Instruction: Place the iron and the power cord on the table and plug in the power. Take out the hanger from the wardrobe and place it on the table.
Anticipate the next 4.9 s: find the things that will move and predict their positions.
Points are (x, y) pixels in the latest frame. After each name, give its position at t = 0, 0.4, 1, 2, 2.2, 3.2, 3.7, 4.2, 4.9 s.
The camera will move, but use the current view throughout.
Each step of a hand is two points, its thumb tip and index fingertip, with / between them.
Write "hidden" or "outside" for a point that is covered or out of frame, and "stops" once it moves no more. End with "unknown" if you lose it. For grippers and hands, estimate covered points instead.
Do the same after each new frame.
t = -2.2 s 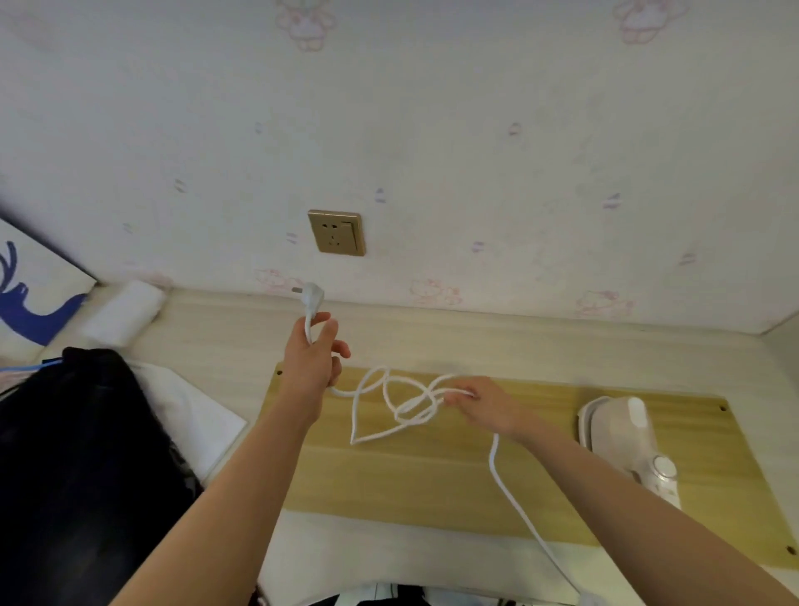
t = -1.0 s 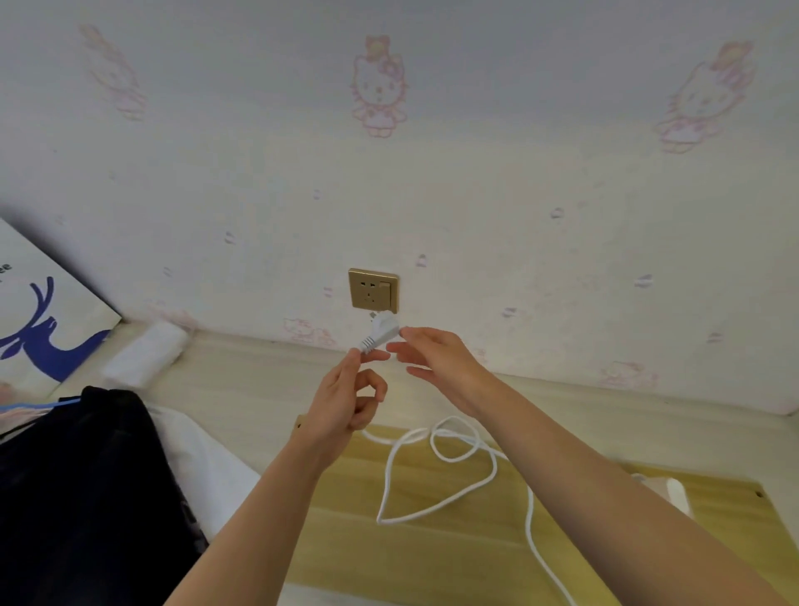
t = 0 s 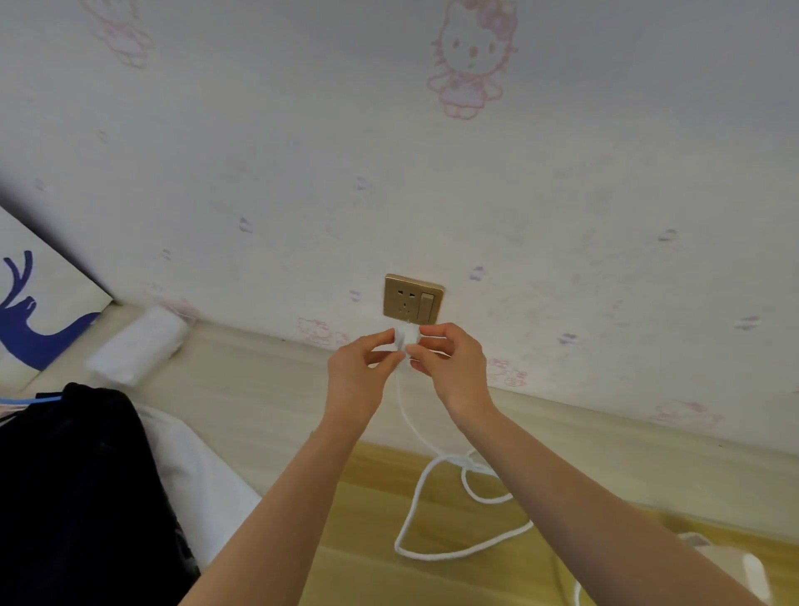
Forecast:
white power cord with plug: (441, 457) (425, 441) (424, 446) (436, 432) stops
left hand: (399, 350)/(396, 328) (394, 337)/(394, 317) (399, 324)/(399, 307) (381, 328)/(384, 311) (387, 352)/(385, 337) outside outside unknown
right hand: (410, 346)/(419, 332) (403, 329)/(409, 320) (407, 322)/(413, 315) (419, 330)/(428, 321) (437, 365)/(448, 351) outside outside unknown

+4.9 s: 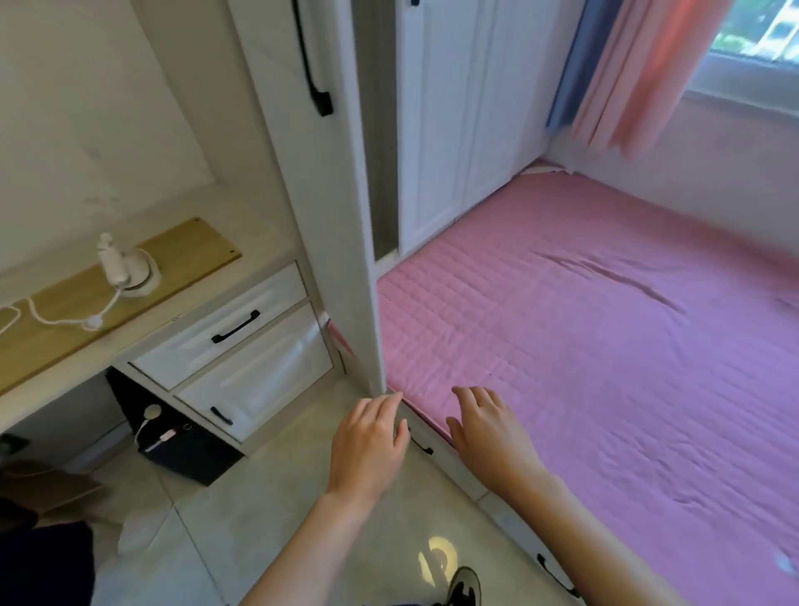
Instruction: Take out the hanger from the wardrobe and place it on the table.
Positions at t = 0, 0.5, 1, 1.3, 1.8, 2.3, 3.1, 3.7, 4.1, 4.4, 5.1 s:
bunch of pink and yellow hangers: hidden hidden outside outside outside outside outside outside outside outside (339, 56)
left hand: (404, 422)/(401, 395) (456, 326)/(447, 306) (435, 207)/(426, 191) (412, 164)/(399, 152) (341, 50)/(323, 35) outside outside outside outside outside (333, 23)/(334, 16)
right hand: (451, 415)/(455, 397) (491, 326)/(491, 309) (456, 210)/(458, 199) (434, 169)/(432, 157) (383, 78)/(379, 70) (321, 1)/outside outside outside outside outside (336, 5)/(332, 13)

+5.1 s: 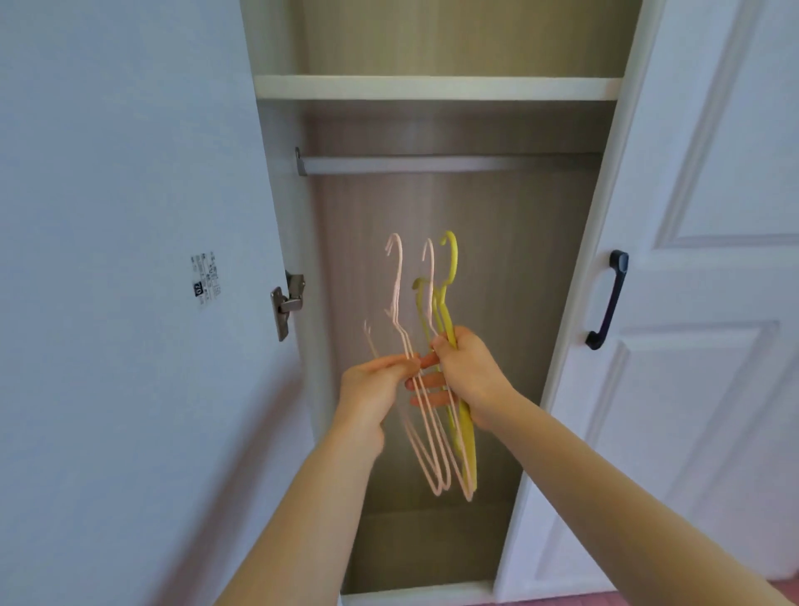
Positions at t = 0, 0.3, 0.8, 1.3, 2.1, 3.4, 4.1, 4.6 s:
bunch of pink and yellow hangers: (433, 381) (449, 474) (442, 585) outside outside outside outside outside
white wardrobe door with black handle: (137, 300) (137, 300) (137, 300) (137, 300) (137, 300) (196, 391) (219, 425) (354, 395)
left hand: (417, 361)/(418, 356) (448, 474)/(449, 468) (412, 545)/(423, 536) outside outside outside outside outside
right hand: (436, 337)/(426, 346) (447, 441)/(439, 451) (427, 567)/outside outside outside outside outside outside

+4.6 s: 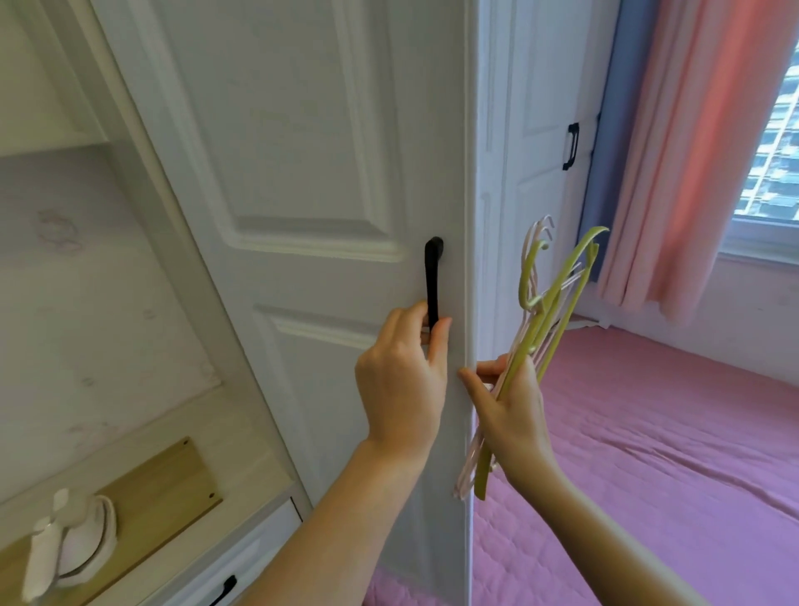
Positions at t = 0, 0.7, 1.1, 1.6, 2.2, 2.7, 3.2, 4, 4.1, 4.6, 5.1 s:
bunch of pink and yellow hangers: (527, 344) (501, 271) (492, 244) (458, 244) (436, 236) (436, 235) (436, 274) (294, 588) outside outside (171, 537)
white wardrobe door with black handle: (337, 262) (323, 241) (306, 238) (284, 239) (272, 241) (274, 244) (248, 380) stops
left hand: (448, 319)/(431, 313) (443, 275)/(443, 256) (373, 266)/(390, 231) (361, 265)/(373, 224) (353, 264)/(364, 221) (354, 274)/(362, 226) (392, 273)/(383, 246) (269, 527)/(266, 471) (230, 564)/(226, 513) outside/(96, 598) (114, 465)/(131, 457)
right hand: (463, 370)/(481, 367) (456, 288)/(463, 288) (447, 273)/(460, 256) (412, 278)/(423, 266) (398, 265)/(402, 263) (400, 255)/(398, 251) (420, 281)/(413, 290) (291, 598)/outside outside outside (162, 535)/(160, 550)

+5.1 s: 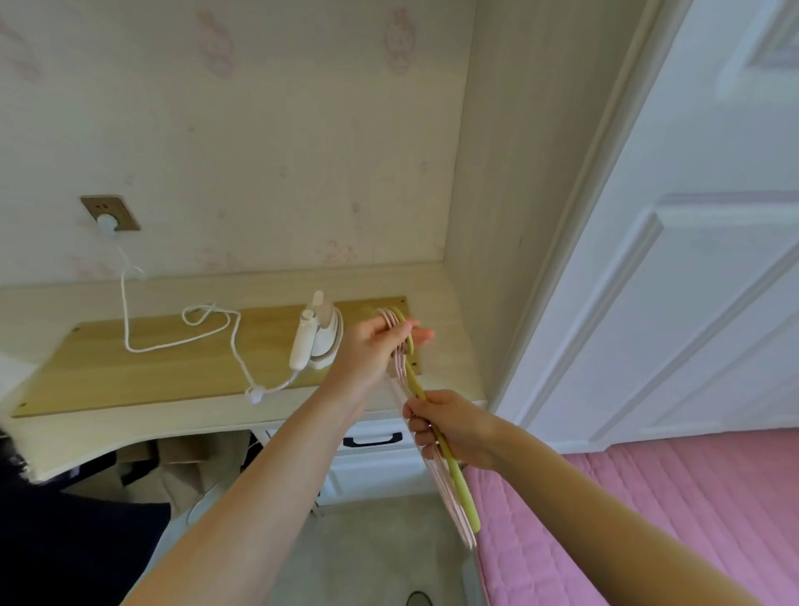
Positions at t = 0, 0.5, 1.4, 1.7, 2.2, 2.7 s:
bunch of pink and yellow hangers: (424, 419) (426, 315) (424, 302) (426, 308) (431, 318) (426, 318)
left hand: (406, 325)/(420, 325) (401, 266)/(403, 271) (382, 299)/(383, 296) (386, 312)/(385, 309) (378, 320)/(377, 326) (370, 322)/(374, 328)
right hand: (408, 403)/(407, 418) (426, 328)/(419, 339) (420, 327)/(420, 337) (420, 335)/(420, 340) (425, 349)/(426, 346) (423, 352)/(425, 343)

